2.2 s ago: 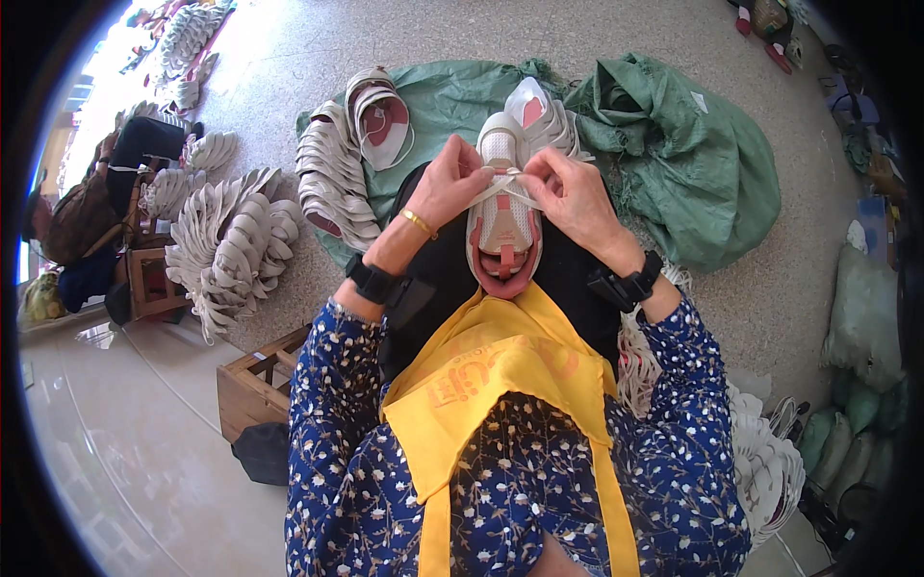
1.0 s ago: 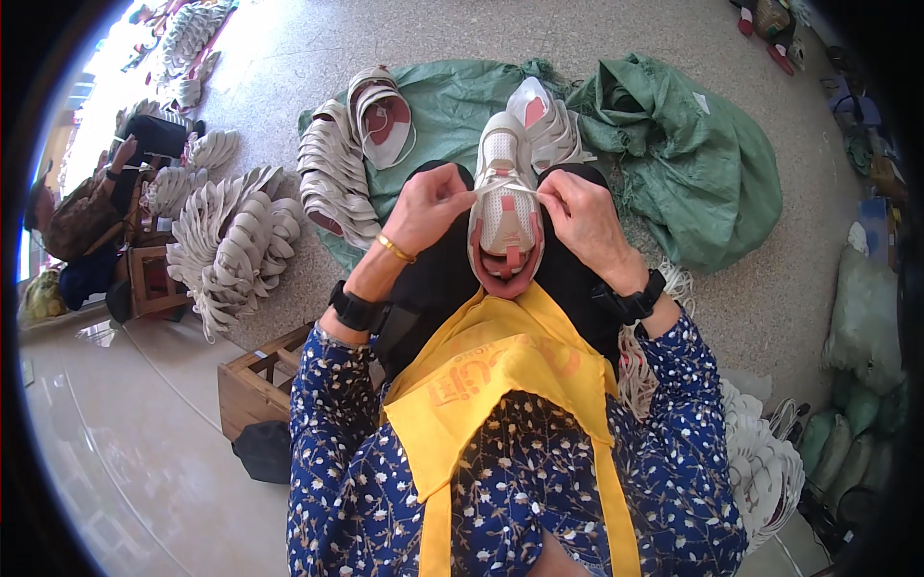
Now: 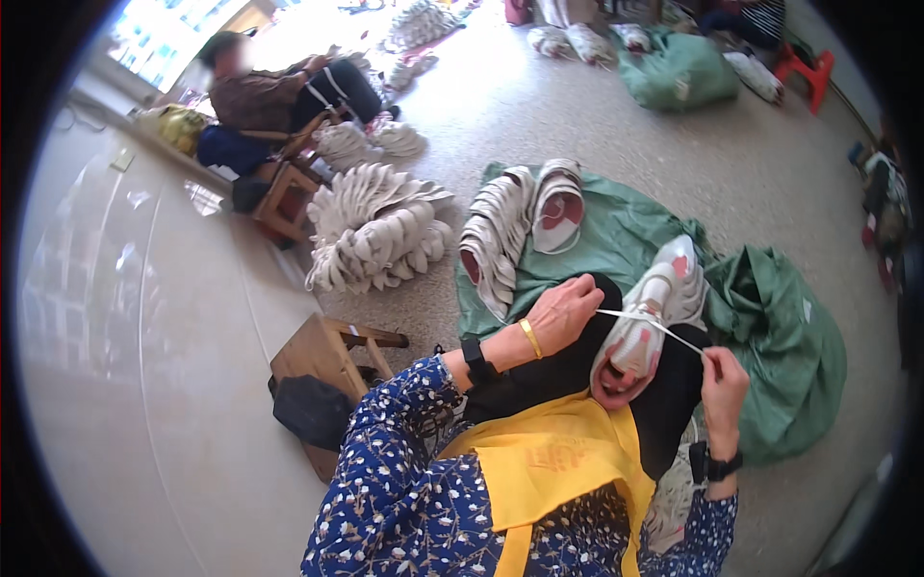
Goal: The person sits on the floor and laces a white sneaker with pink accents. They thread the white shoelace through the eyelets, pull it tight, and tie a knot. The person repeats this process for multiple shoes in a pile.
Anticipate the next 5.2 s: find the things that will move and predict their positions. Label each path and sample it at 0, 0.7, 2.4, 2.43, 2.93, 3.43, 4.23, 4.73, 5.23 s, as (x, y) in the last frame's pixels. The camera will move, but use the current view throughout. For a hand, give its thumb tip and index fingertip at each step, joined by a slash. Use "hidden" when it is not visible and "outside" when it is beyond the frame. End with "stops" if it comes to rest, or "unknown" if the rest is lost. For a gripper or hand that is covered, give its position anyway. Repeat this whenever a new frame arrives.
left hand: (593, 310)/(589, 304) (604, 332)/(606, 329) (367, 247)/(361, 250) (369, 248)/(363, 250) (431, 248)/(431, 250) (578, 302)/(575, 299) (611, 313)/(601, 307) (621, 297)/(611, 293) (630, 307)/(622, 300)
right hand: (707, 357)/(709, 353) (669, 326)/(673, 324) (779, 464)/(778, 462) (777, 463)/(775, 462) (785, 408)/(781, 400) (674, 341)/(675, 334) (667, 320)/(666, 316) stops

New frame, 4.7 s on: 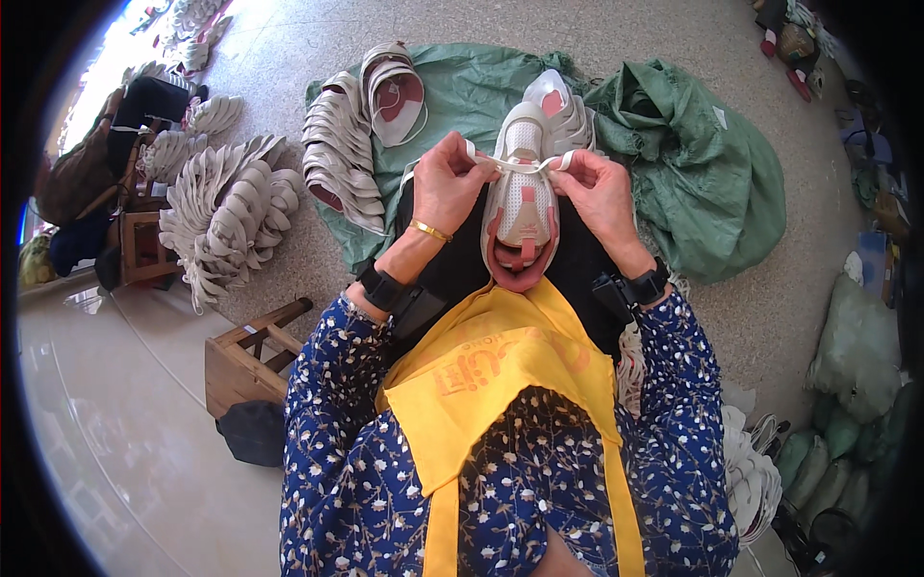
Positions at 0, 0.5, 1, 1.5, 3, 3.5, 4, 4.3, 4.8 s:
white shoelace: (521, 166) (524, 165) (522, 164) (527, 166) (513, 166) (512, 171) (536, 174) (540, 165) (521, 171)
left hand: (486, 163)/(471, 164) (498, 172)/(484, 168) (491, 163)/(471, 161) (528, 181)/(498, 170) (502, 183)/(496, 169) (503, 175)/(499, 167) (510, 174)/(500, 164) (505, 173)/(495, 168) (521, 177)/(530, 163)
right hand: (555, 170)/(551, 167) (556, 170)/(552, 166) (550, 172)/(562, 169) (559, 181)/(558, 167) (513, 180)/(518, 178) (521, 174)/(522, 172) (597, 192)/(602, 199) (560, 144)/(559, 146) (527, 151)/(525, 157)

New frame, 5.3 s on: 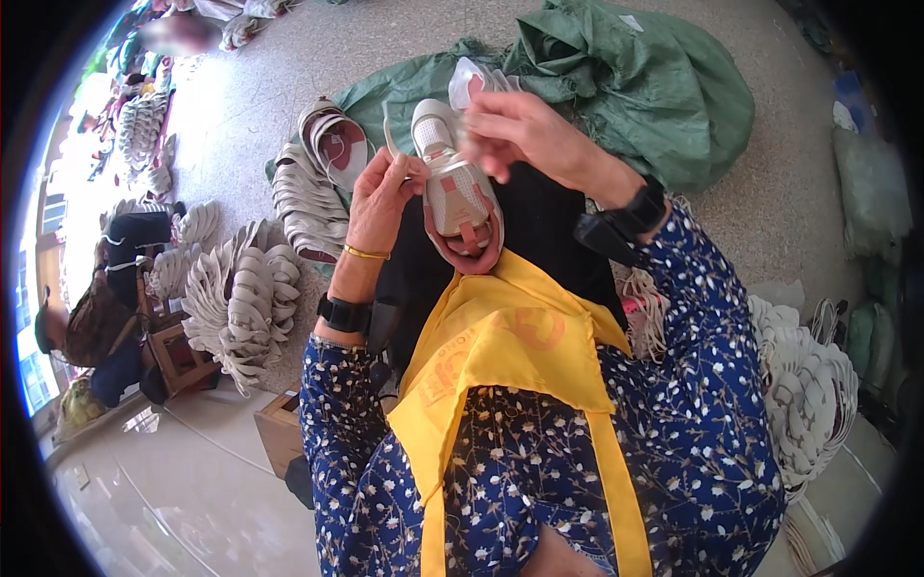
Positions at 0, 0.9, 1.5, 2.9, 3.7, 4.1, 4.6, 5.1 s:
white shoelace: (442, 163) (454, 165) (457, 163) (464, 168) (446, 169) (462, 167) stops
left hand: (400, 154)/(413, 166) (391, 197)/(372, 199) (427, 168)/(420, 167) (445, 181)/(431, 175) (448, 182)/(435, 183) (446, 170)/(437, 169) (448, 165)/(442, 168) (443, 176)/(431, 172)
right hand: (468, 121)/(478, 142) (582, 153)/(576, 151) (498, 176)/(499, 175) (551, 180)/(560, 188) (451, 166)/(450, 158) (446, 155)/(457, 155) (490, 136)/(498, 136) (500, 176)/(509, 177)

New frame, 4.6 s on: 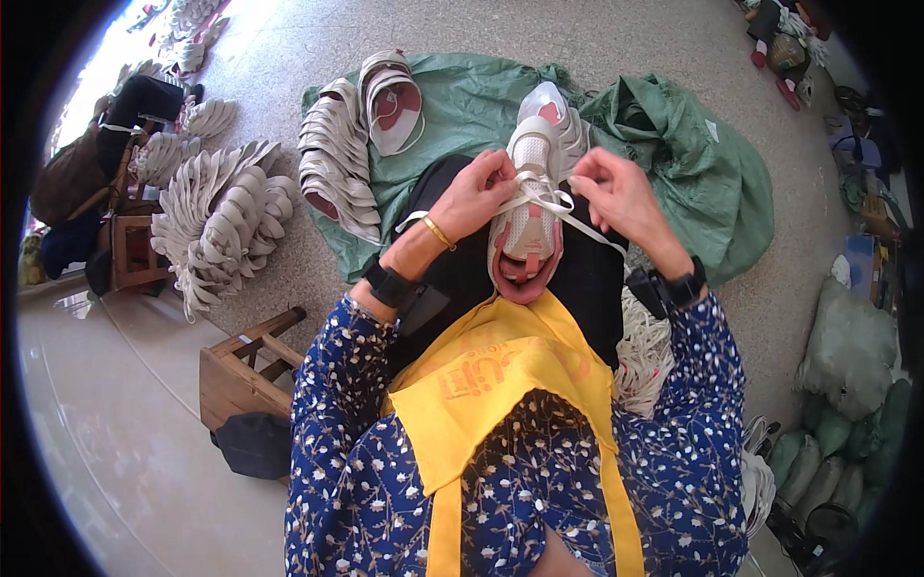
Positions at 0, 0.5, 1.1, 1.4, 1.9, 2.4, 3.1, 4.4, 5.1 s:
left hand: (517, 185)/(510, 185) (510, 193)/(501, 184) (504, 193)/(509, 183) (508, 196)/(506, 185) (509, 207)/(500, 201) (508, 206)/(497, 200) (421, 216)/(402, 209) (430, 209)/(422, 206) (283, 254)/(277, 253)
right hand: (572, 181)/(576, 183) (562, 218)/(567, 221) (621, 237)/(612, 227) (597, 235)/(605, 218) (567, 198)/(561, 203) (566, 196)/(564, 193) (544, 205)/(553, 185) (615, 209)/(617, 204) (719, 265)/(719, 262)

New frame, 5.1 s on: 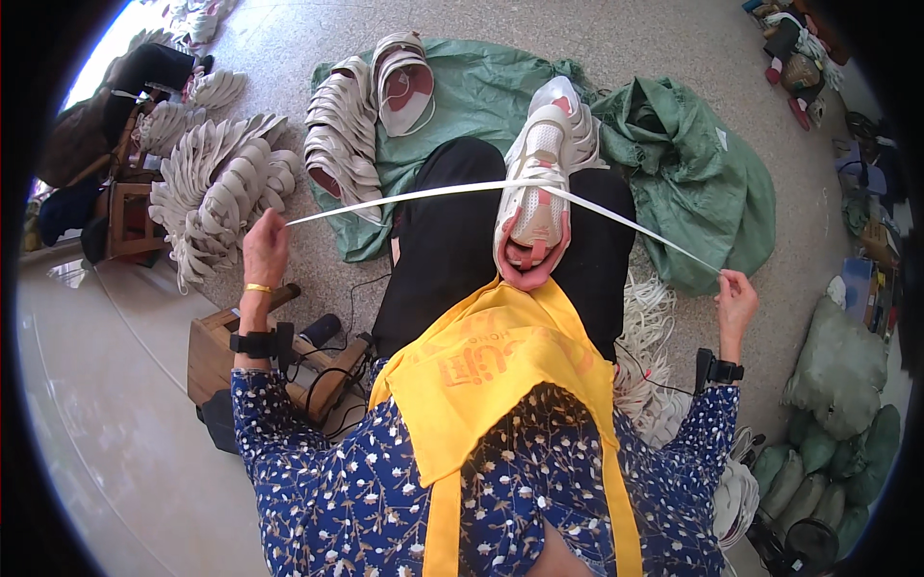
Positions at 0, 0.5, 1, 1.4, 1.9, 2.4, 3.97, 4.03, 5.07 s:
left hand: (283, 227)/(277, 225) (246, 218)/(239, 220) (247, 174)/(242, 174) (342, 197)/(334, 197) (487, 192)/(481, 191) (492, 179)/(484, 180) (507, 184)/(492, 179) (508, 184)/(491, 179) (518, 199)/(512, 179)
right hand: (723, 275)/(723, 272) (730, 289)/(729, 283) (707, 291)/(706, 298) (656, 249)/(649, 242) (584, 184)/(579, 179) (567, 193)/(569, 190) (568, 191)/(570, 187) (570, 193)/(576, 189) (574, 208)/(574, 199)

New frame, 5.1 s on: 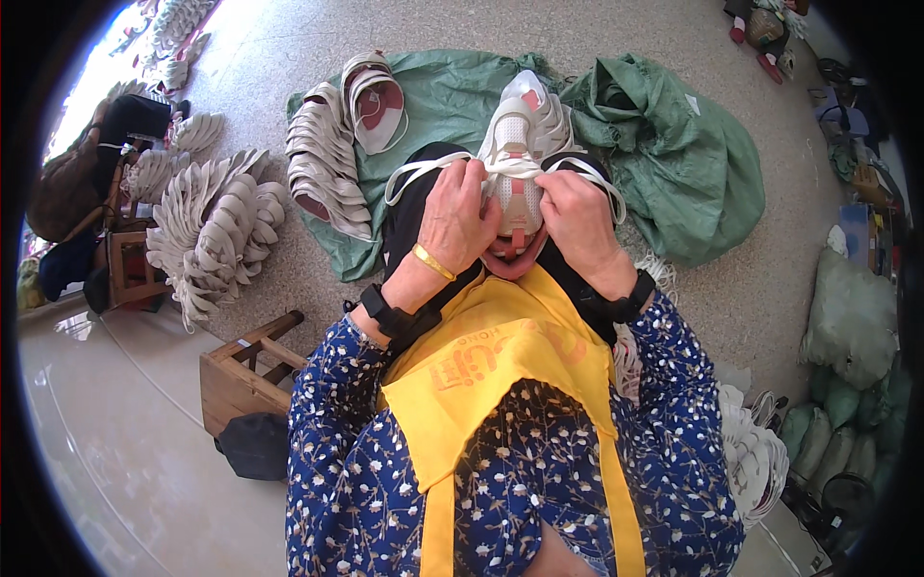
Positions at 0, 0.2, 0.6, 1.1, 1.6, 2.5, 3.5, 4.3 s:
white shoelace: (514, 169) (514, 168) (512, 171) (497, 170) (520, 179) (512, 180) (508, 176) (515, 188)
left hand: (491, 195)/(482, 176) (488, 192)/(485, 176) (487, 191)/(480, 178) (485, 187)/(481, 178) (491, 183)/(489, 176) (445, 182)/(436, 183) (488, 194)/(472, 202) (497, 188)/(493, 181)
right hand: (549, 195)/(547, 187) (549, 192)/(548, 184) (514, 232)/(517, 224) (502, 191)/(501, 180) (569, 204)/(579, 204) (618, 191)/(622, 204) (537, 177)/(531, 161) (511, 174)/(514, 177)

